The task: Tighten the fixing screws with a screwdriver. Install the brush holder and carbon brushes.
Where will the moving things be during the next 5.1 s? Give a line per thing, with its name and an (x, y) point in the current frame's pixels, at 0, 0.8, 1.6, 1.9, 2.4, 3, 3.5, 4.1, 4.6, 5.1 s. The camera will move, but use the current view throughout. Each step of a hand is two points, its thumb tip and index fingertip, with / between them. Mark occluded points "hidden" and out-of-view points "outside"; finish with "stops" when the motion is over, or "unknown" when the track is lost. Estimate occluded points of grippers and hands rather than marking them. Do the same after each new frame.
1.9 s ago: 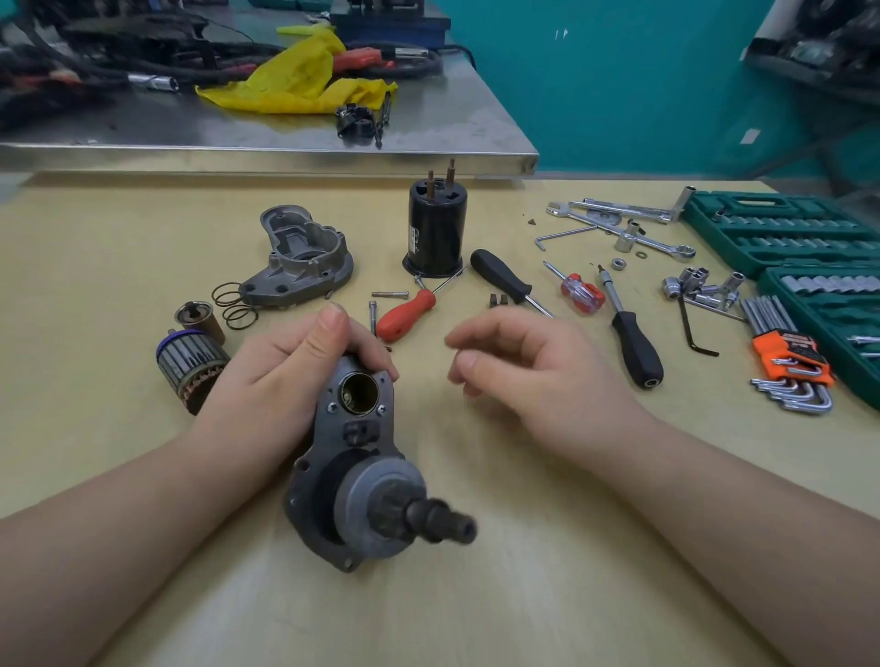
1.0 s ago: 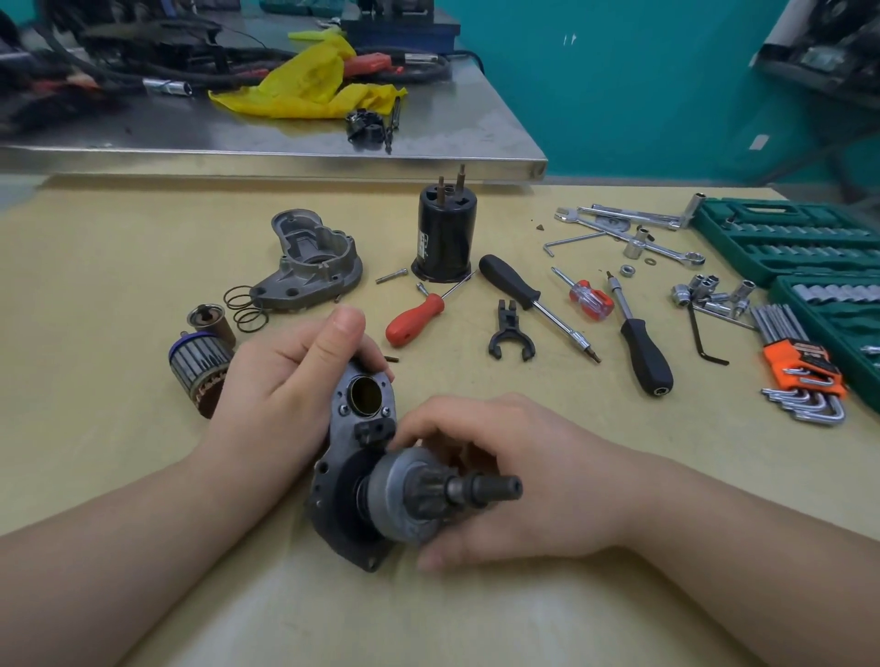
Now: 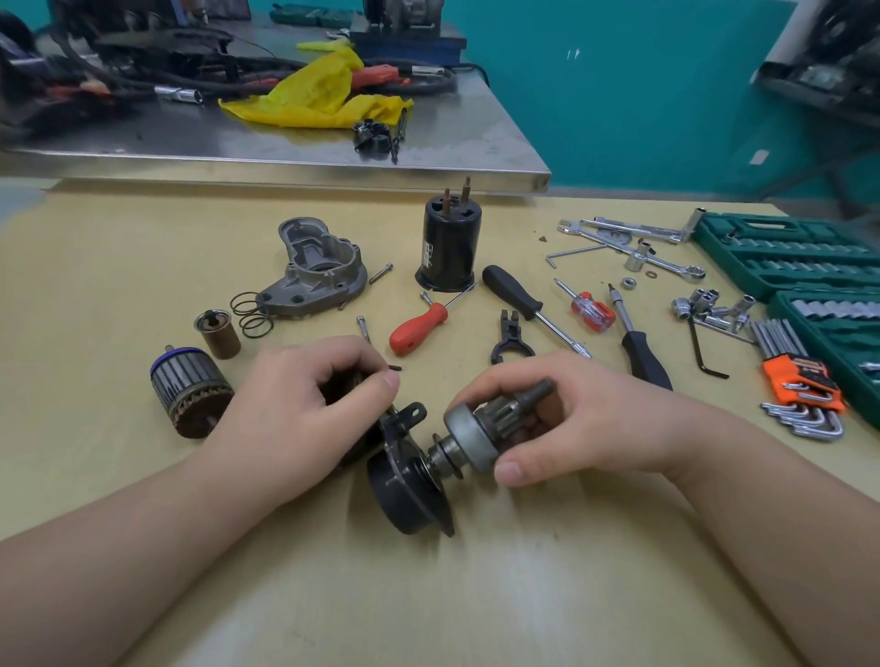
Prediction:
starter drive and solenoid assembly: (410, 454) (414, 445) (427, 432) stops
black plastic fork lever: (512, 337) (512, 337) (514, 343) (512, 342) (499, 329) (510, 384) (512, 375) (547, 399) (563, 471) (575, 477)
copper solenoid plunger: (217, 334) (217, 334) hidden hidden (264, 274) (436, 350) (471, 312) (531, 293) (465, 343) (445, 371)
wire coil spring: (252, 315) (252, 315) (244, 316) (244, 320) (257, 229) (431, 305) (392, 279) (402, 315) (413, 321) (440, 370)
left hand: (385, 374)/(388, 383) (394, 364)/(412, 365) (264, 317)/(250, 317) (247, 322)/(247, 320) (249, 228)/(251, 243) (408, 332)/(407, 322) (362, 289)/(342, 264) (374, 297)/(383, 260) (405, 331)/(393, 281) (442, 438)/(431, 359)
right hand: (493, 470)/(452, 412) (500, 432)/(490, 428) (499, 350)/(497, 317) (500, 357)/(504, 317) (524, 338)/(509, 304) (421, 386)/(437, 359) (471, 333)/(464, 320) (527, 282)/(520, 299) (442, 372)/(446, 327) (445, 388)/(439, 328)

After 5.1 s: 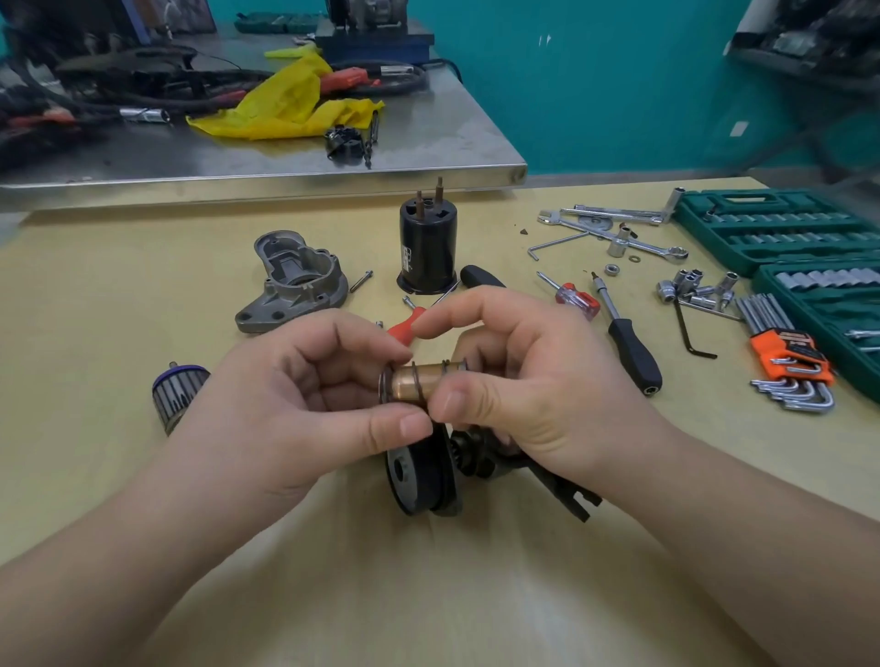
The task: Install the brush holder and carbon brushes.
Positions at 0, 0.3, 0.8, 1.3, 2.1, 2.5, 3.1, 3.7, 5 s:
black plastic fork lever: (558, 481) (548, 467) (548, 374) (526, 398) (516, 349) (466, 331) (459, 341) (449, 342) (452, 350)
copper solenoid plunger: (419, 384) (400, 359) (351, 335) (342, 345) (345, 349) (358, 351) (356, 353) (338, 347) (345, 376)
wire coil spring: (415, 382) (395, 356) (338, 335) (338, 352) (336, 356) (350, 358) (344, 358) (326, 351) (335, 377)
left hand: (423, 451)/(407, 371) (417, 400)/(406, 335) (349, 384)/(374, 288) (355, 386)/(345, 326) (368, 389)/(357, 322) (378, 396)/(365, 321) (381, 388)/(362, 306) (367, 366)/(356, 299) (393, 404)/(375, 327)
right hand: (422, 399)/(415, 337) (437, 329)/(438, 316) (515, 259)/(523, 276) (491, 365)/(486, 331) (507, 360)/(503, 352) (473, 348)/(453, 316) (478, 343)/(447, 303) (459, 349)/(425, 306) (464, 324)/(451, 330)

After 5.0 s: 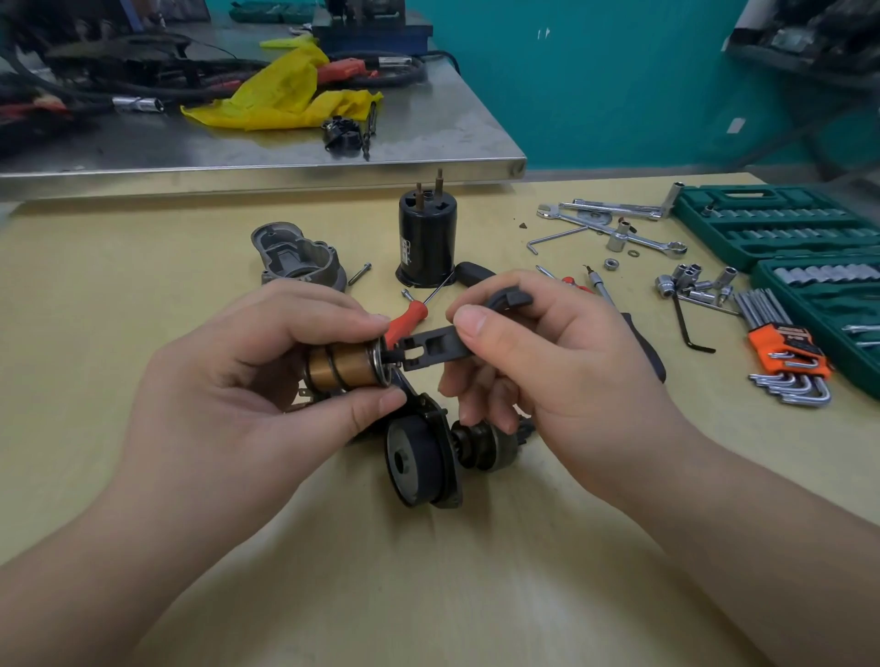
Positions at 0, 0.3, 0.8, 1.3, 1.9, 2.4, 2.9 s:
black plastic fork lever: (454, 341) (449, 345) (447, 339) (449, 333) (444, 336) (432, 344) (442, 332)
copper solenoid plunger: (346, 366) (352, 368) (355, 355) (358, 331) (362, 332) (352, 328) (360, 323)
wire coil spring: (337, 367) (343, 370) (348, 355) (350, 326) (351, 328) (340, 324) (355, 313)
left hand: (395, 394)/(377, 316) (400, 392)/(388, 310) (382, 369)/(384, 301) (346, 344)/(340, 294) (329, 339)/(349, 297) (312, 328)/(369, 279) (354, 334)/(351, 259)
right hand: (466, 314)/(453, 321) (457, 321)/(445, 328) (460, 319)/(447, 327) (469, 321)/(436, 319) (464, 322)/(425, 319) (446, 316)/(430, 345) (453, 338)/(445, 275)

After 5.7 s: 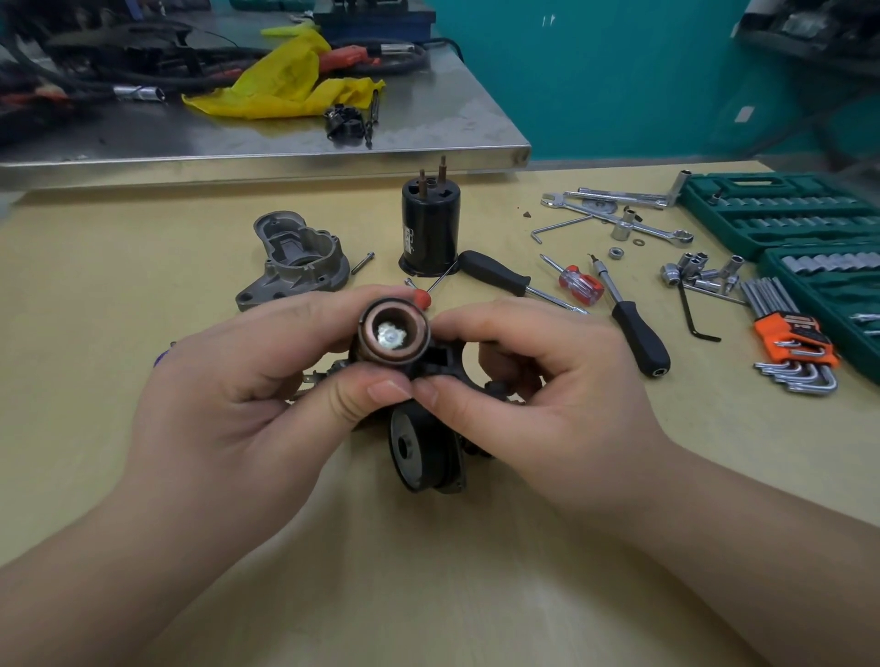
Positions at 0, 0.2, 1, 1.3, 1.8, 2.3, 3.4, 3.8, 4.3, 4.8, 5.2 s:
starter drive and solenoid assembly: (419, 433) (419, 433) (419, 433) (419, 433) (419, 433) (419, 433) (414, 400) (416, 383) (395, 389) (376, 399) (386, 416)
black plastic fork lever: (447, 364) (445, 360) (457, 310) (418, 327) (471, 313) (499, 340) (460, 397) (442, 406) (421, 424) (412, 425) (429, 434)
copper solenoid plunger: hidden (388, 326) (486, 246) (450, 279) (485, 285) (518, 292) (467, 331) (450, 346) (428, 356) (424, 360) (418, 387)
wire coil spring: hidden (386, 334) (488, 249) (456, 279) (486, 285) (514, 290) (463, 328) (451, 346) (429, 356) (424, 360) (418, 389)
right hand: (425, 379)/(421, 331) (426, 379)/(425, 337) (481, 304)/(468, 324) (476, 376)/(457, 311) (494, 294)/(486, 272) (503, 322)/(496, 267) (471, 344)/(455, 297) (446, 364)/(433, 322) (429, 375)/(415, 330) (422, 378)/(408, 336) (419, 361)/(389, 364)

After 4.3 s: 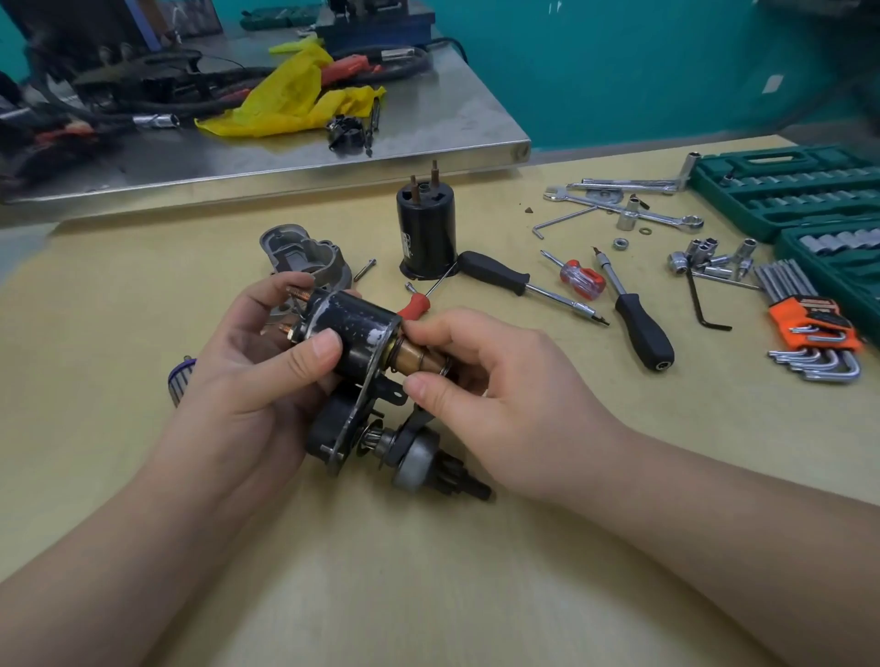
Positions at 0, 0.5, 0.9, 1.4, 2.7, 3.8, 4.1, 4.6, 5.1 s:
starter drive and solenoid assembly: (363, 396) (354, 400) (354, 414) (351, 425) (334, 404) (341, 415) (346, 419) (292, 400) (417, 343)
black plastic fork lever: (411, 426) (404, 427) (418, 436) (412, 450) (392, 431) (399, 429) (385, 436) (356, 385) (439, 279)
copper solenoid plunger: (415, 360) (413, 363) (407, 391) (400, 403) (376, 362) (379, 369) (373, 371) (325, 338) (394, 280)
wire coil spring: (417, 360) (413, 363) (407, 392) (401, 407) (375, 362) (379, 369) (375, 371) (323, 337) (392, 279)
left hand: (331, 350)/(313, 279) (333, 343)/(313, 280) (316, 303)/(342, 302) (312, 310)/(337, 328) (288, 290)/(308, 316) (302, 307)/(310, 325) (315, 312)/(313, 324) (251, 273)/(265, 325) (335, 330)/(377, 313)
right hand: (415, 378)/(403, 335) (412, 381)/(397, 341) (403, 366)/(381, 368) (393, 378)/(353, 396) (389, 391)/(381, 341) (404, 391)/(404, 392) (385, 393)/(389, 405) (364, 482)/(369, 414) (488, 260)/(468, 296)

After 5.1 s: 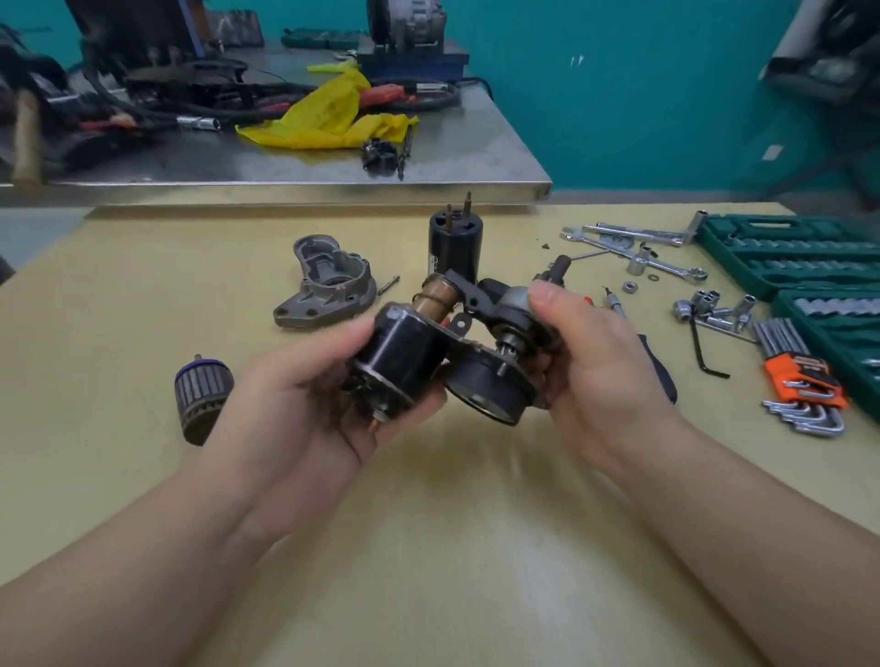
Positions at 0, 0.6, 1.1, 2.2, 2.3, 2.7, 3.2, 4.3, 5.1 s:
starter drive and solenoid assembly: (454, 358) (459, 419) (442, 412) (438, 417) (438, 417) (438, 423) (438, 422) (437, 424) (419, 421)
black plastic fork lever: (478, 301) (463, 363) (431, 373) (428, 376) (428, 377) (424, 389) (426, 386) (425, 388) (416, 387)
copper solenoid plunger: (437, 298) (420, 382) (396, 387) (395, 393) (394, 394) (393, 402) (395, 401) (394, 404) (375, 395)
wire coil spring: (436, 297) (420, 384) (396, 386) (395, 391) (394, 393) (393, 402) (395, 401) (394, 404) (375, 395)
left hand: (383, 337)/(414, 326) (481, 444)/(440, 327) (436, 435)/(416, 365) (435, 447)/(423, 373) (436, 446)/(422, 372) (436, 450)/(416, 388) (438, 452)/(420, 385) (437, 456)/(418, 390) (416, 446)/(401, 380)
right hand: (528, 290)/(501, 320) (489, 323)/(491, 365) (459, 372)/(444, 351) (446, 387)/(448, 350) (447, 388)/(446, 350) (446, 397)/(445, 356) (450, 394)/(449, 358) (449, 399)/(448, 359) (513, 277)/(498, 268)

